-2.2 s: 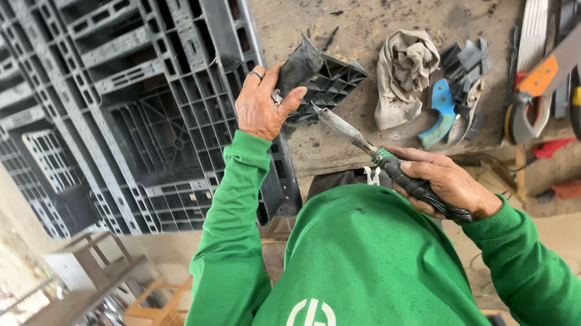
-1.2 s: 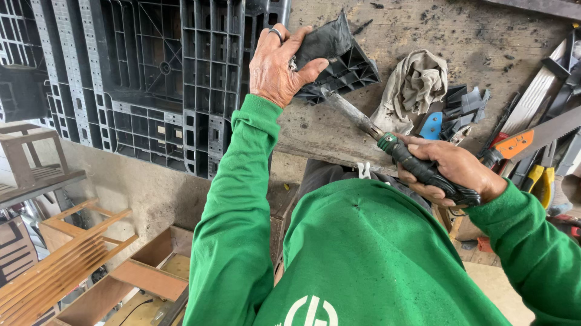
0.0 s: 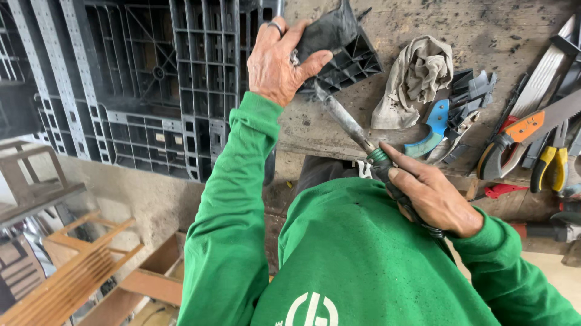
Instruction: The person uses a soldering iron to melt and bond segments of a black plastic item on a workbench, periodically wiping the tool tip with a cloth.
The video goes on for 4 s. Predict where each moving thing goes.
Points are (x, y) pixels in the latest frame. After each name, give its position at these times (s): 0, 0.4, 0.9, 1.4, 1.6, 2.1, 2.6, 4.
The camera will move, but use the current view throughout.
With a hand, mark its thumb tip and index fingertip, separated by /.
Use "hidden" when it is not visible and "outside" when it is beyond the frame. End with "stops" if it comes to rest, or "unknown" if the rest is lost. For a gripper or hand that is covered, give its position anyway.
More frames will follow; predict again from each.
black plastic lattice piece: (338, 50) (352, 38) (351, 31) (350, 28) (351, 27) (355, 22) (361, 16) (359, 25)
soldering iron with green and black handle: (377, 156) (372, 157) (369, 155) (362, 136) (364, 127) (362, 125) (354, 128) (374, 124)
small white rag wad: (295, 57) (306, 59) (286, 57) (277, 56) (279, 53) (281, 49) (290, 48) (286, 48)
left hand: (332, 59)/(304, 20) (347, 65)/(308, 49) (320, 61)/(298, 50) (307, 64)/(292, 45) (307, 61)/(292, 40) (311, 58)/(295, 39) (322, 56)/(294, 40) (313, 59)/(298, 40)
right hand: (392, 173)/(379, 145) (378, 186)/(382, 144) (367, 183)/(376, 148) (376, 158)/(372, 132) (374, 147)/(366, 137) (377, 158)/(375, 147) (360, 156)/(369, 116) (386, 156)/(385, 142)

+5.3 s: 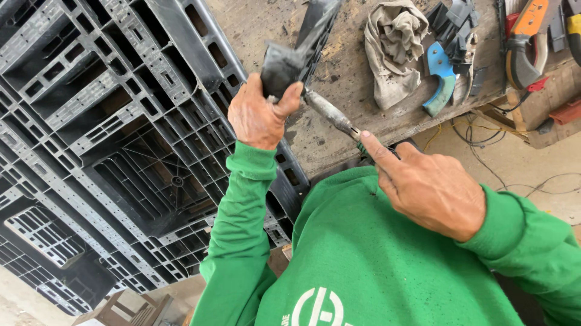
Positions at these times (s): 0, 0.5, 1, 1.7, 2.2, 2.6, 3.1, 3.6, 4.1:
black plastic lattice piece: (301, 47) (303, 37) (306, 34) (307, 29) (305, 26) (285, 41) (268, 49) (302, 41) (308, 36)
soldering iron with green and black handle: (360, 139) (366, 133) (373, 137) (369, 129) (368, 126) (410, 150) (366, 158) (377, 159) (373, 146)
small white rag wad: (271, 99) (280, 75) (283, 67) (285, 60) (281, 59) (232, 55) (214, 57) (277, 68) (284, 62)
left hand: (303, 89)/(267, 98) (314, 60)/(270, 73) (317, 53)/(273, 67) (320, 48)/(274, 61) (318, 45)/(270, 58) (262, 40)/(232, 59) (240, 40)/(220, 66) (312, 57)/(270, 77) (320, 51)/(275, 70)
right hand: (383, 178)/(366, 132) (382, 180)/(369, 130) (387, 177)/(381, 134) (383, 168)/(375, 122) (383, 166)/(377, 120) (422, 179)/(419, 137) (381, 185)/(372, 146) (388, 192)/(382, 146) (388, 187)/(377, 140)

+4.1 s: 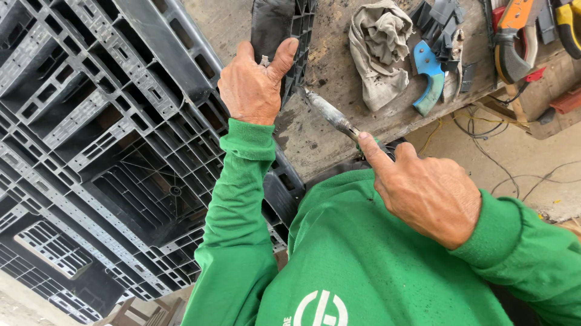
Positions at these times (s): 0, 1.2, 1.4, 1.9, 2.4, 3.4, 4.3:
soldering iron with green and black handle: (360, 140) (362, 133) (364, 130) (378, 123) (381, 120) (361, 146) (371, 150)
small white rag wad: (264, 62) (267, 60) (266, 61) (267, 61) (266, 63) (249, 63) (263, 65)
left hand: (298, 48)/(258, 71) (300, 47)/(259, 66) (301, 48)/(260, 66) (301, 49)/(261, 67) (299, 50)/(260, 69) (280, 44)/(246, 70) (296, 49)/(255, 69)
right hand: (377, 181)/(363, 134) (382, 174)/(369, 125) (387, 170)/(366, 122) (413, 155)/(372, 120) (415, 151)/(373, 118) (377, 181)/(365, 137) (383, 183)/(370, 137)

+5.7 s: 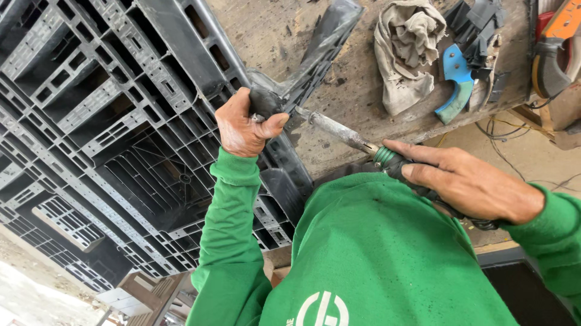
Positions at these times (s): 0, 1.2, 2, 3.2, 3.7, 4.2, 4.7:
black plastic lattice piece: (307, 63) (309, 67) (312, 64) (301, 60) (335, 74) (328, 51) (328, 51)
soldering iron with green and black handle: (383, 157) (390, 167) (381, 162) (446, 122) (487, 104) (503, 86) outside
small white rag wad: (257, 118) (254, 119) (264, 118) hidden (328, 151) (419, 129) outside
left hand: (288, 119)/(260, 112) (285, 122)/(256, 112) (298, 116)/(263, 110) (256, 121)/(275, 110) (309, 138)/(313, 142) (418, 142)/(417, 112) (469, 5)/outside
right hand: (404, 171)/(388, 144) (412, 187)/(390, 156) (399, 182)/(382, 153) (452, 176)/(458, 136) (509, 184)/(509, 144) (570, 148)/outside outside

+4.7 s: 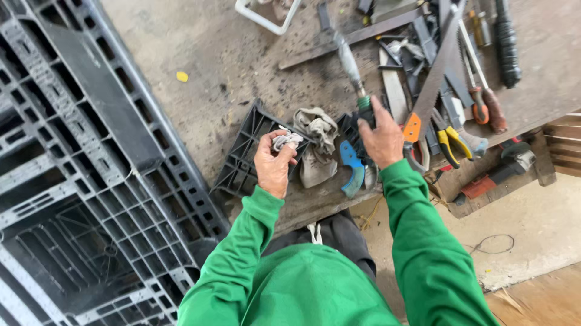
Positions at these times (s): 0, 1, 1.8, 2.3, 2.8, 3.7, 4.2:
black plastic lattice piece: (252, 152) (263, 155) (252, 127) (253, 136) (250, 142) (232, 123) (232, 123)
soldering iron with green and black handle: (363, 101) (350, 100) stops
left hand: (291, 144)/(285, 134) (235, 141)/(226, 139) (225, 144)/(230, 141) (232, 156)/(239, 153) (231, 157)/(233, 156) (285, 222)/(287, 218) (392, 291)/(399, 257)
right hand: (360, 120)/(375, 93) (338, 120)/(336, 101) (284, 196)/(282, 182) (284, 194)/(276, 186) (290, 202)/(281, 194) outside outside/(403, 286)

